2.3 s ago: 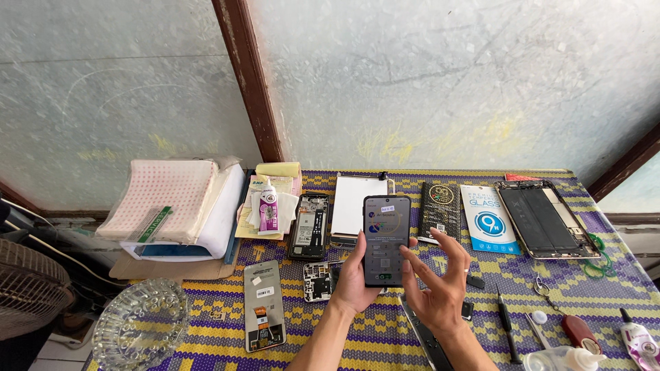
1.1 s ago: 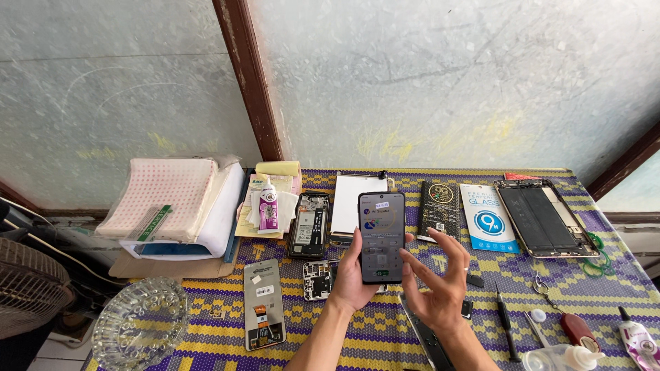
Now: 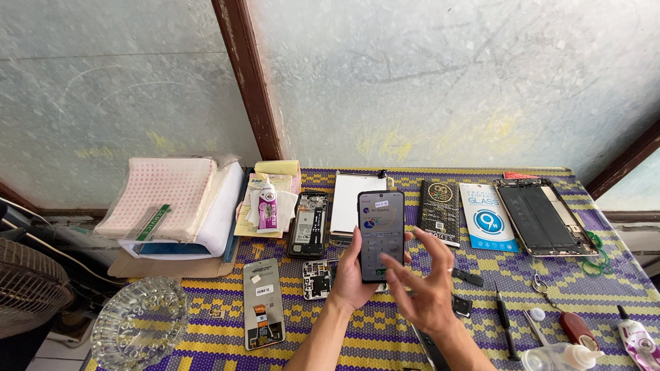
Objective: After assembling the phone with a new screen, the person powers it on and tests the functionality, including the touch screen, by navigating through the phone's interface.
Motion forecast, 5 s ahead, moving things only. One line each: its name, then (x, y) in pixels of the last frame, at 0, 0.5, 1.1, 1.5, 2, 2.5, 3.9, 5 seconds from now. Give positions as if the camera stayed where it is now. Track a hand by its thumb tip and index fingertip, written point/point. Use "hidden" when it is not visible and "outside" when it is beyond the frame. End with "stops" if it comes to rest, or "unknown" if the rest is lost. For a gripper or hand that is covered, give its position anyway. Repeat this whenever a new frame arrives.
right hand: (388, 276)/(384, 262) (389, 276)/(383, 265) (396, 278)/(389, 269) (385, 281)/(377, 271) (395, 269)/(394, 250) (402, 264)/(403, 240) (401, 269)/(398, 243) (402, 271)/(392, 258)

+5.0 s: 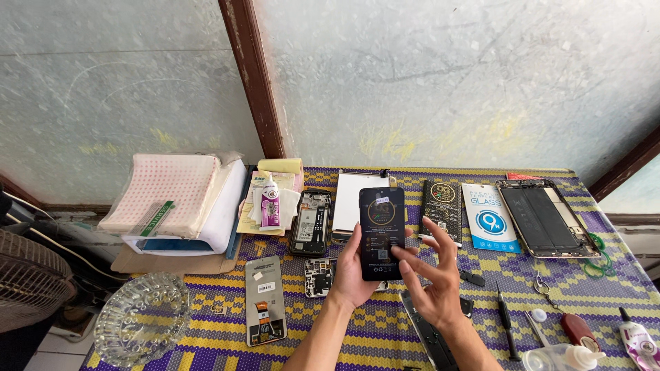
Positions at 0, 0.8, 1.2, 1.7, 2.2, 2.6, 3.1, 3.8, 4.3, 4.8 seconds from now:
black smartphone with printed screen film: (383, 234) (380, 233) (380, 232) (381, 236) (377, 236) (374, 228) (373, 229) (359, 227) (361, 230) (364, 230)
left hand: (358, 230)/(399, 224) (357, 230)/(393, 224) (358, 230)/(397, 223) (358, 241)/(401, 231) (352, 232)/(403, 231) (350, 226)/(391, 217) (350, 226)/(391, 220) (332, 230)/(381, 218) (339, 238)/(376, 220) (341, 236)/(384, 223)
right hand: (404, 269)/(395, 256) (410, 261)/(408, 241) (395, 274)/(414, 226) (380, 289)/(414, 228) (378, 294)/(413, 233) (382, 283)/(406, 231) (384, 281)/(390, 253) (398, 266)/(389, 258) (401, 265)/(389, 260) (398, 267)/(391, 265)

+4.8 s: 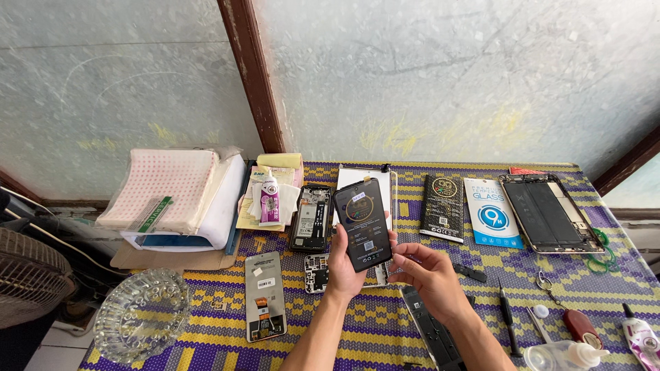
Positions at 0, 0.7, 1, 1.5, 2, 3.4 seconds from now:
right hand: (397, 261)/(391, 260) (398, 263)/(397, 265) (391, 276)/(397, 255) (390, 274)/(398, 246) (390, 270)/(398, 249) (386, 278)/(413, 221)

